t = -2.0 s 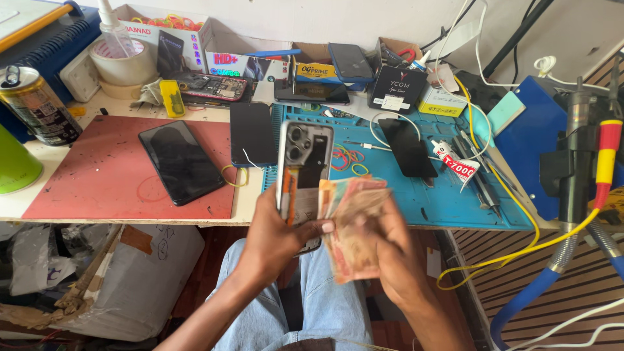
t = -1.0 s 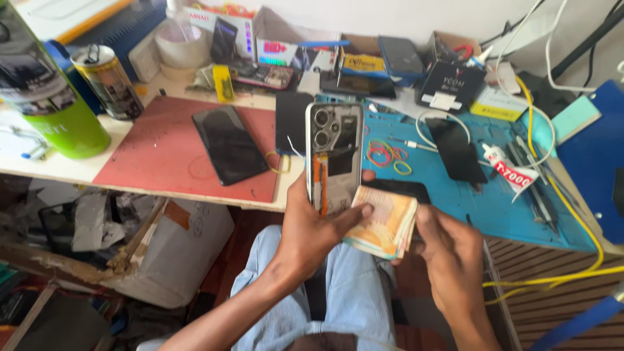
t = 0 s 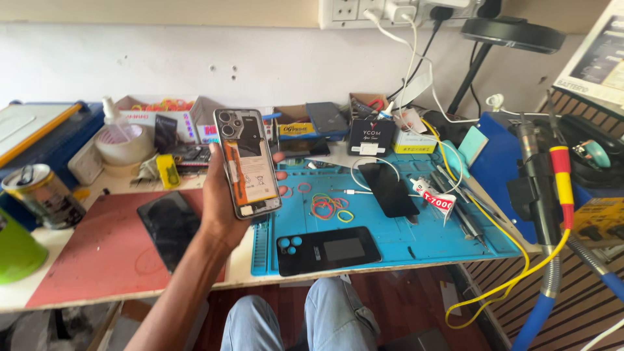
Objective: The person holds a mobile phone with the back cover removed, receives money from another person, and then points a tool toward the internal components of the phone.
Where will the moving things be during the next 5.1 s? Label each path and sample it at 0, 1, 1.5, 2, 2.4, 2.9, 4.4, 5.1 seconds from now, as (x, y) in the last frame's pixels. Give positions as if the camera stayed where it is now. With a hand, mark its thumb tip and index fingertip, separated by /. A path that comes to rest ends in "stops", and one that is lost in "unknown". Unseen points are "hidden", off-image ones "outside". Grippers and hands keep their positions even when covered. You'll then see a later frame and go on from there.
phone with back cover removed: (248, 163) (285, 172) (301, 164) (294, 169) (297, 169) (296, 172) (279, 173) (256, 181)
gray electric screwdriver: (456, 207) (456, 207) (456, 207) (456, 207) (456, 207) (456, 207) (456, 207) (442, 198)
left hand: (213, 146)/(262, 142) (258, 146)/(287, 158) (272, 183)/(283, 146) (273, 161)/(277, 151) (274, 165)/(273, 150) (273, 165)/(276, 154) (276, 177)/(282, 157) (251, 161)/(262, 155)
right hand: (353, 256)/(345, 244) (307, 177)/(307, 149) (319, 173)/(321, 145) (316, 177)/(317, 147) (316, 178)/(319, 147) (315, 180)/(318, 148) (448, 181)/(449, 176) (446, 216)/(451, 214)

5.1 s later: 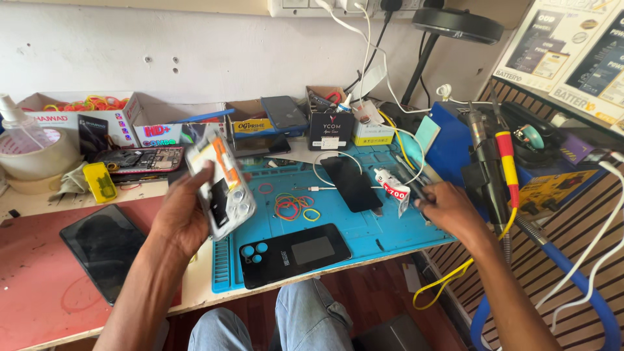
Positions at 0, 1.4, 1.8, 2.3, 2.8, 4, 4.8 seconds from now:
phone with back cover removed: (220, 183) (242, 189) (237, 184) (237, 184) stops
gray electric screwdriver: (413, 185) (351, 151) (322, 160) (324, 165) (321, 165) stops
left hand: (211, 162)/(224, 154) (265, 197)/(268, 174) (265, 198)/(262, 176) (266, 196)/(264, 176) (264, 193)/(261, 176) stops
right hand: (418, 203)/(422, 200) (352, 163)/(353, 148) (313, 173)/(320, 156) (310, 176)/(319, 161) (308, 178)/(315, 161) stops

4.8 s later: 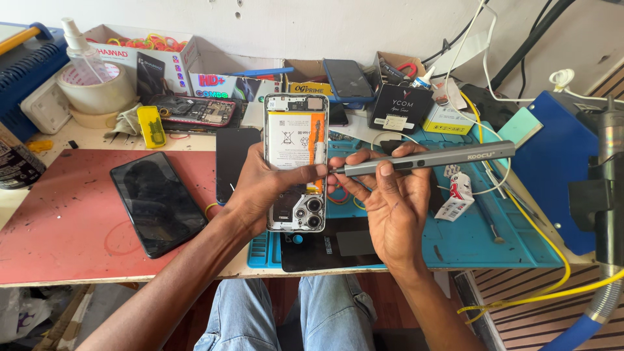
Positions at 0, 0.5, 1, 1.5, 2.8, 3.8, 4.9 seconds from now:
left hand: (323, 171)/(322, 154) (320, 170)/(322, 156) (319, 169)/(321, 153) (315, 159)/(321, 147) (311, 156)/(316, 146) (314, 168)/(325, 137) (314, 174)/(298, 126)

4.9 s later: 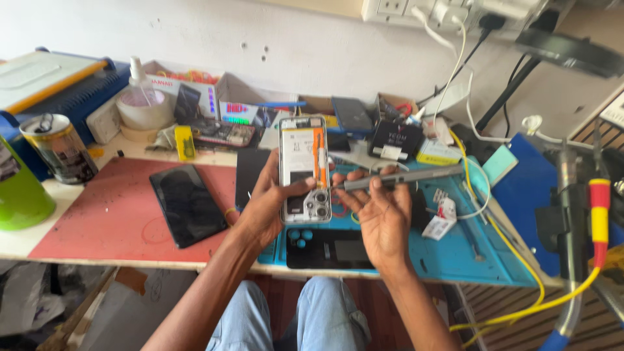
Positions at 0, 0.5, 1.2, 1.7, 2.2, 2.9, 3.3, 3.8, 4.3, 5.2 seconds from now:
phone with back cover removed: (304, 171) (303, 170) (302, 169) (300, 170) (301, 172) (300, 172) (299, 171) (300, 171) (297, 171) (287, 169)
left hand: (313, 187)/(303, 150) (313, 183)/(304, 149) (311, 179)/(301, 149) (311, 179)/(300, 147) (310, 180)/(301, 150) (310, 180)/(301, 150) (309, 180)/(299, 150) (308, 180)/(298, 151) (306, 178)/(297, 151) (297, 173)/(286, 147)
right hand: (375, 183)/(379, 174) (374, 183)/(376, 175) (372, 182)/(375, 174) (371, 184)/(374, 177) (372, 186)/(375, 178) (372, 187)/(373, 180) stops

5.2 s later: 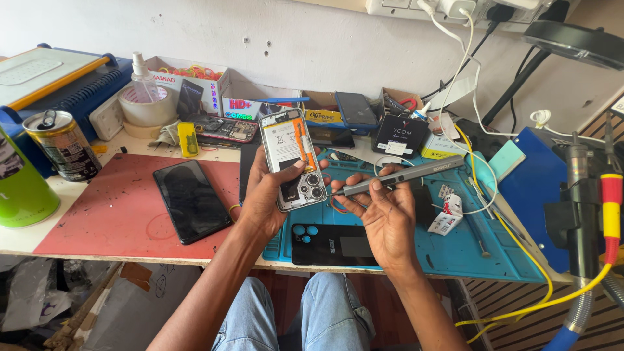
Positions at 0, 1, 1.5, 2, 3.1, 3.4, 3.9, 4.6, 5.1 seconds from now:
phone with back cover removed: (293, 160) (297, 160) (299, 161) (299, 159) (304, 153) (303, 153) (304, 155) (305, 155) (301, 152)
left hand: (303, 164)/(292, 137) (308, 167)/(295, 138) (308, 168)/(295, 139) (310, 164)/(300, 138) (314, 160)/(303, 132) (314, 160)/(304, 133) (315, 160)/(306, 136) (316, 163)/(305, 138) (310, 159)/(296, 136)
right hand: (376, 182)/(378, 175) (369, 182)/(374, 173) (371, 182)/(374, 174) (374, 181)/(376, 173) (378, 180)/(381, 172) (378, 183)/(381, 174) (380, 183)/(384, 173) (380, 184)/(385, 175) (383, 182)/(390, 171)

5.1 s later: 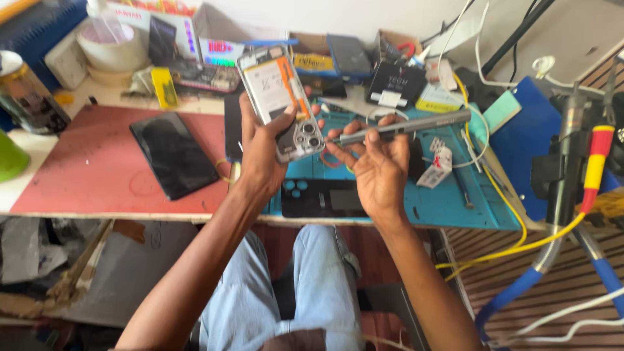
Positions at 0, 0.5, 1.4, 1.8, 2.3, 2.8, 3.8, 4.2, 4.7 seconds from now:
gray electric screwdriver: (402, 128) (410, 125) (419, 128) (426, 130) stops
left hand: (291, 109)/(275, 84) (236, 86)/(291, 65) (266, 103)/(295, 64) (284, 119)/(287, 60) (292, 134)/(278, 67) (294, 138)/(275, 69) stops
right hand: (370, 134)/(379, 123) (388, 127)/(390, 120) (400, 126)/(403, 116) (404, 127)/(408, 118) (405, 127)/(410, 117) (405, 127)/(412, 117) (404, 128)/(412, 116) stops

